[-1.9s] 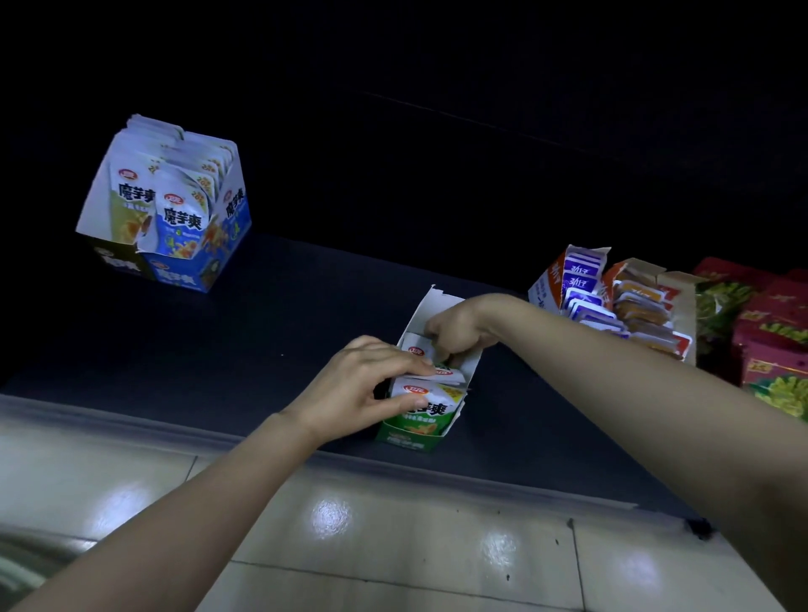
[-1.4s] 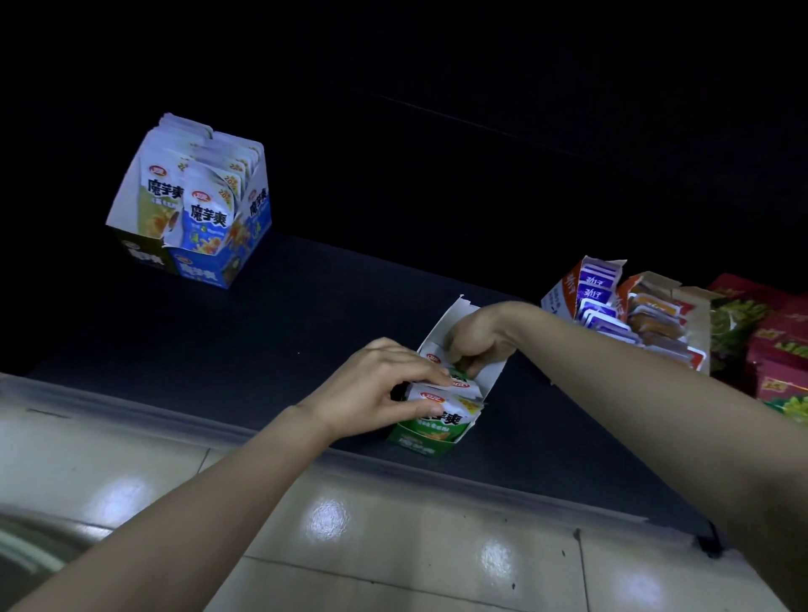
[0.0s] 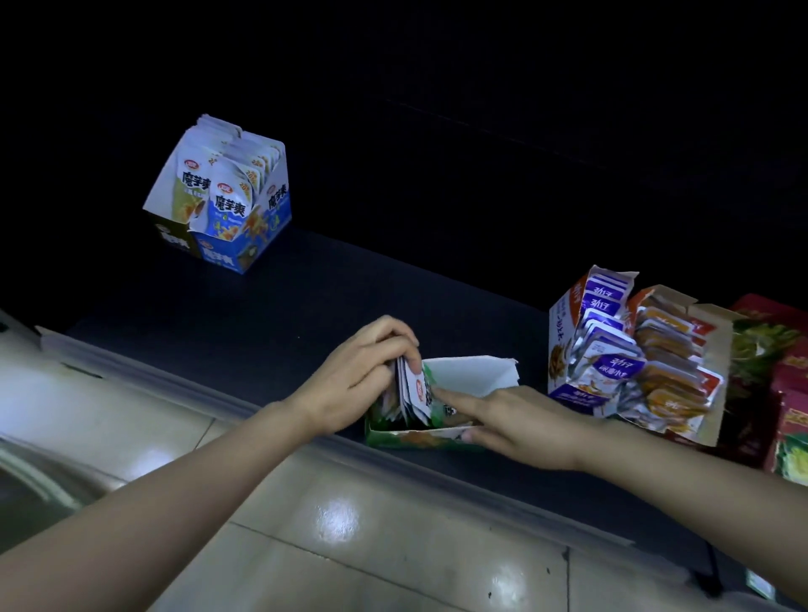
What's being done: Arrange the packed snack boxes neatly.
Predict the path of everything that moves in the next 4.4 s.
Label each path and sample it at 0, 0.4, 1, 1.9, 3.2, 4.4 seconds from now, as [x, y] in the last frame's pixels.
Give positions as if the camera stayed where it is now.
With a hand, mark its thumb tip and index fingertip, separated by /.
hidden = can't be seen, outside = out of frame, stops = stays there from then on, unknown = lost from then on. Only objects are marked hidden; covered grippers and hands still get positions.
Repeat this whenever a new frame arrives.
green snack display box: [442, 406] [460, 415] [449, 405] [442, 394] [432, 375] [432, 364]
bunch of green snack packets: [409, 391] [419, 392] [409, 362] [407, 369] [393, 350] [408, 322]
left hand: [388, 367]/[417, 369] [437, 427]/[422, 376] [430, 385]/[417, 311] [393, 407]/[413, 380] [393, 356]/[392, 306] [409, 341]/[433, 290]
right hand: [454, 429]/[424, 378] [465, 443]/[433, 385] [455, 418]/[417, 369] [480, 424]/[486, 417] [441, 405]/[418, 398] [424, 374]/[408, 367]

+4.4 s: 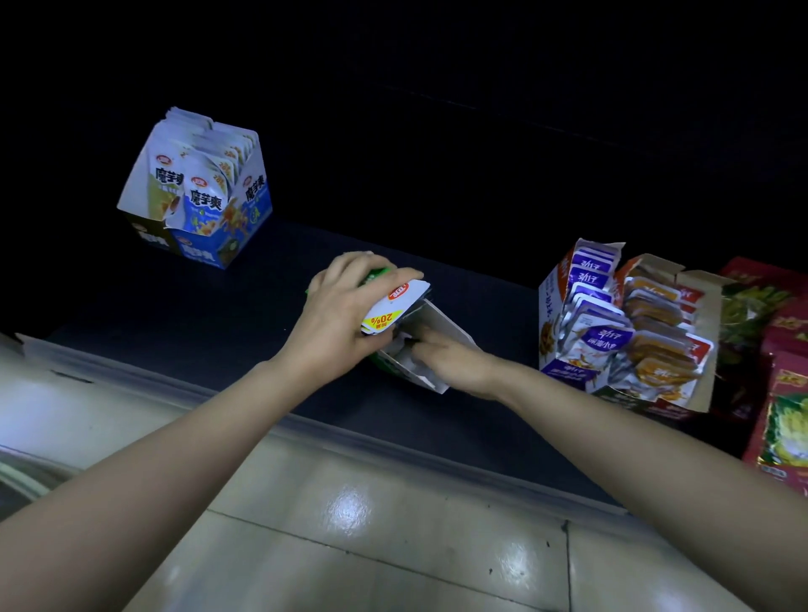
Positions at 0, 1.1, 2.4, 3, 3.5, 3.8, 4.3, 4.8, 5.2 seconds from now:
green snack display box: [417, 347] [422, 345] [436, 353] [419, 333] [418, 333] [415, 342] [400, 343] [404, 355] [402, 353]
bunch of green snack packets: [389, 305] [401, 306] [402, 308] [380, 292] [377, 305] [385, 321] [392, 322] [400, 343] [391, 344]
left hand: [390, 325]/[412, 271] [402, 324]/[427, 277] [399, 333]/[418, 277] [380, 316]/[385, 263] [380, 331]/[378, 275] [393, 332]/[374, 293] [386, 367]/[367, 287] [394, 380]/[391, 298] [381, 365]/[385, 308]
right hand: [410, 358]/[395, 352] [393, 350]/[384, 347] [427, 354]/[412, 358] [462, 347]/[445, 323] [468, 336]/[452, 313] [453, 329]/[435, 312] [400, 346]/[444, 277] [430, 326]/[436, 276] [384, 339]/[420, 309]

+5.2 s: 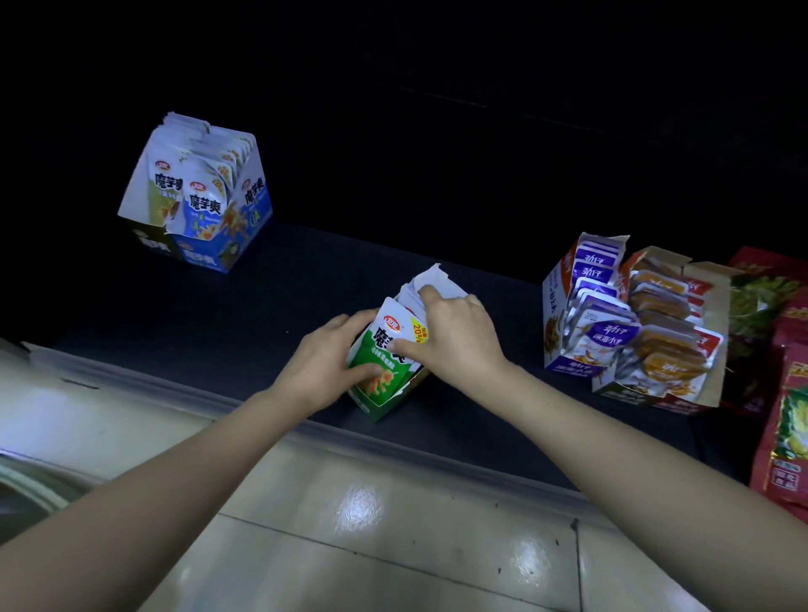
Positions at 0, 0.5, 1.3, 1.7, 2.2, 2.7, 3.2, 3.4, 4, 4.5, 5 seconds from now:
green snack display box: [404, 353] [405, 348] [410, 341] [421, 327] [410, 338] [396, 353] [396, 353] [396, 353] [396, 353] [403, 337] [432, 347]
bunch of green snack packets: [393, 344] [391, 351] [526, 245] [532, 273] [402, 364] [332, 346] [315, 314] [339, 326] [344, 326] [323, 304] [338, 303]
single green snack packet: hidden hidden [404, 362] [423, 340] [405, 353] [375, 375] [375, 375] [375, 375] [375, 375] [390, 351] [417, 369]
left hand: [384, 366]/[386, 308] [373, 364]/[380, 332] [387, 348]/[375, 320] [448, 360]/[421, 366] [432, 330]/[432, 348] [355, 374]/[370, 351] [347, 359]/[346, 313] [367, 364]/[368, 313] [358, 320]/[357, 271] [330, 297]/[324, 257] [346, 295]/[338, 258]
right hand: [385, 339]/[421, 309] [396, 314]/[400, 329] [570, 261]/[559, 261] [571, 288]/[558, 285] [420, 291]/[426, 308] [324, 274]/[339, 279] [385, 312]/[396, 282] [346, 283]/[366, 281] [348, 264]/[364, 285] [365, 395]/[376, 375] [433, 360]/[415, 339]

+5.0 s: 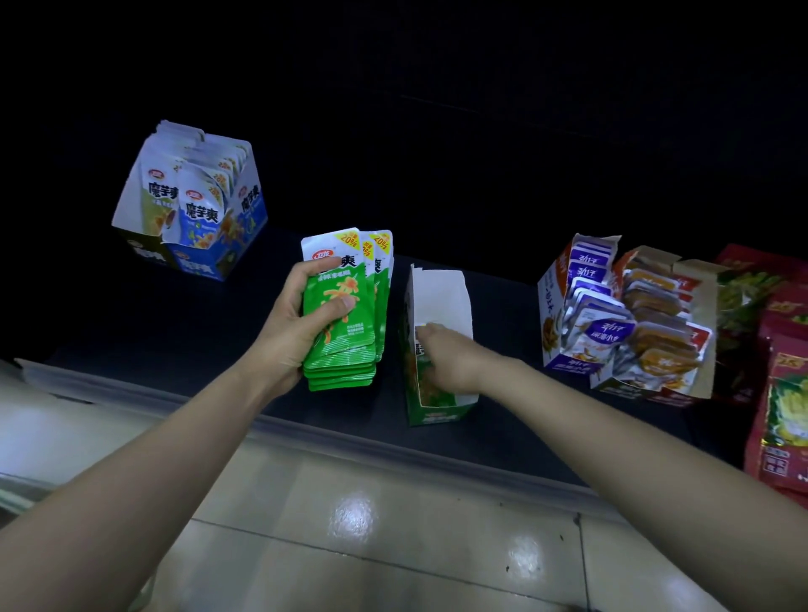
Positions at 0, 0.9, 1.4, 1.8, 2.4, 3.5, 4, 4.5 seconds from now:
green snack display box: [438, 350] [443, 353] [444, 357] [445, 353] [442, 348] [418, 359] [430, 382] [430, 382]
bunch of green snack packets: [345, 309] [343, 312] [339, 311] [340, 311] [351, 309] [354, 313] [370, 312] [425, 294]
single green snack packet: [427, 372] [429, 375] [430, 376] [425, 381] [426, 350] [423, 301] [432, 305] hidden
left hand: [353, 301]/[344, 264] [349, 305]/[341, 268] [346, 304]/[338, 265] [344, 304]/[338, 264] [359, 302]/[352, 264] [361, 315]/[354, 268] [381, 315]/[372, 266] [437, 327]/[388, 244]
right hand: [437, 362]/[418, 342] [434, 372]/[426, 343] [446, 368]/[430, 362] [449, 368]/[433, 372] [410, 365]/[430, 320] [427, 281]/[435, 268] [447, 272]/[457, 253] [422, 315]/[434, 269]

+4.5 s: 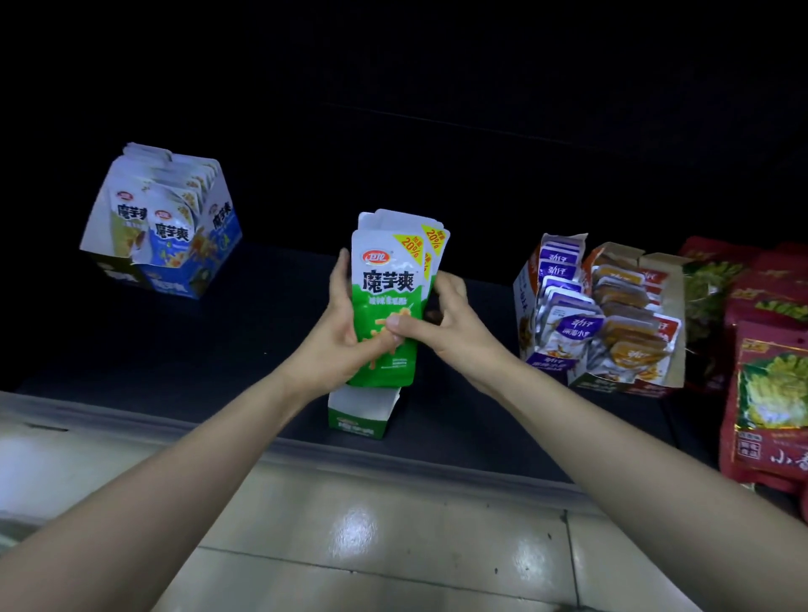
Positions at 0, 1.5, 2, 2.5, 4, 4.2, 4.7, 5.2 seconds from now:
green snack display box: [369, 397] [367, 366] [384, 359] [374, 358] [241, 253] stops
bunch of green snack packets: [391, 300] [380, 334] [384, 330] [379, 327] [240, 220] stops
purple snack display box: [557, 305] [557, 305] [557, 305] [557, 305] [557, 305] [557, 305] [561, 305] [517, 321]
left hand: [403, 332]/[353, 253] [370, 360]/[351, 267] [373, 339]/[347, 259] [360, 312]/[347, 262] [291, 294]/[306, 275] [431, 286]/[450, 279] [541, 312]/[527, 306] [480, 329]/[476, 339]
right hand: [387, 321]/[400, 276] [381, 329]/[422, 265] [392, 325]/[425, 253] [380, 358]/[420, 290] [344, 276]/[329, 268] [484, 292]/[463, 289] [618, 344]/[605, 312] [531, 356]/[524, 302]

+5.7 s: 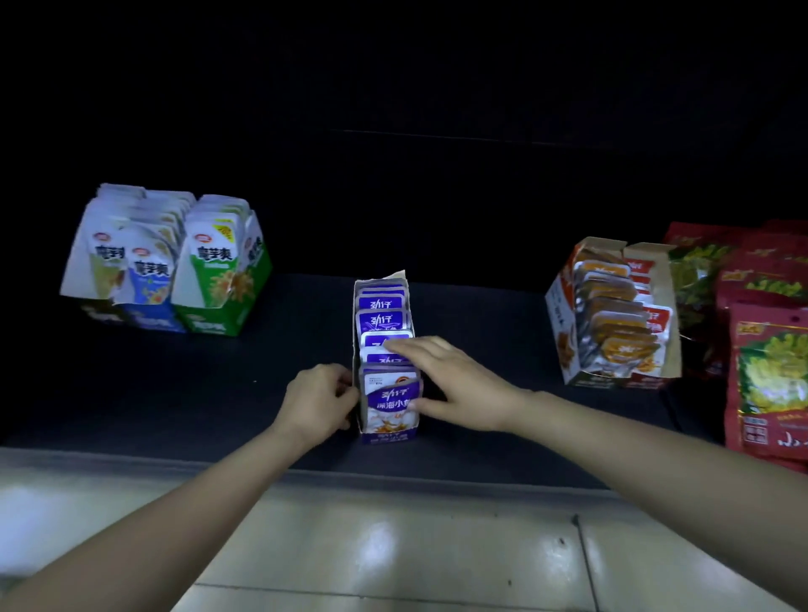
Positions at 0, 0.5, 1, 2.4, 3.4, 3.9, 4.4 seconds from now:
purple fish snack packet: hidden [388, 371] [386, 393] [373, 363] [385, 404] stops
left hand: [350, 386]/[354, 391] [381, 393]/[373, 372] [375, 416]/[372, 414] [380, 366]/[380, 323] [387, 405]/[392, 378] [382, 403]/[394, 379] [384, 408]/[384, 383]
right hand: [406, 400]/[388, 339] [416, 373]/[414, 364] [387, 386]/[389, 370] [412, 361]/[405, 340] [406, 391]/[412, 395] [407, 397]/[414, 384] [415, 370]/[409, 334]

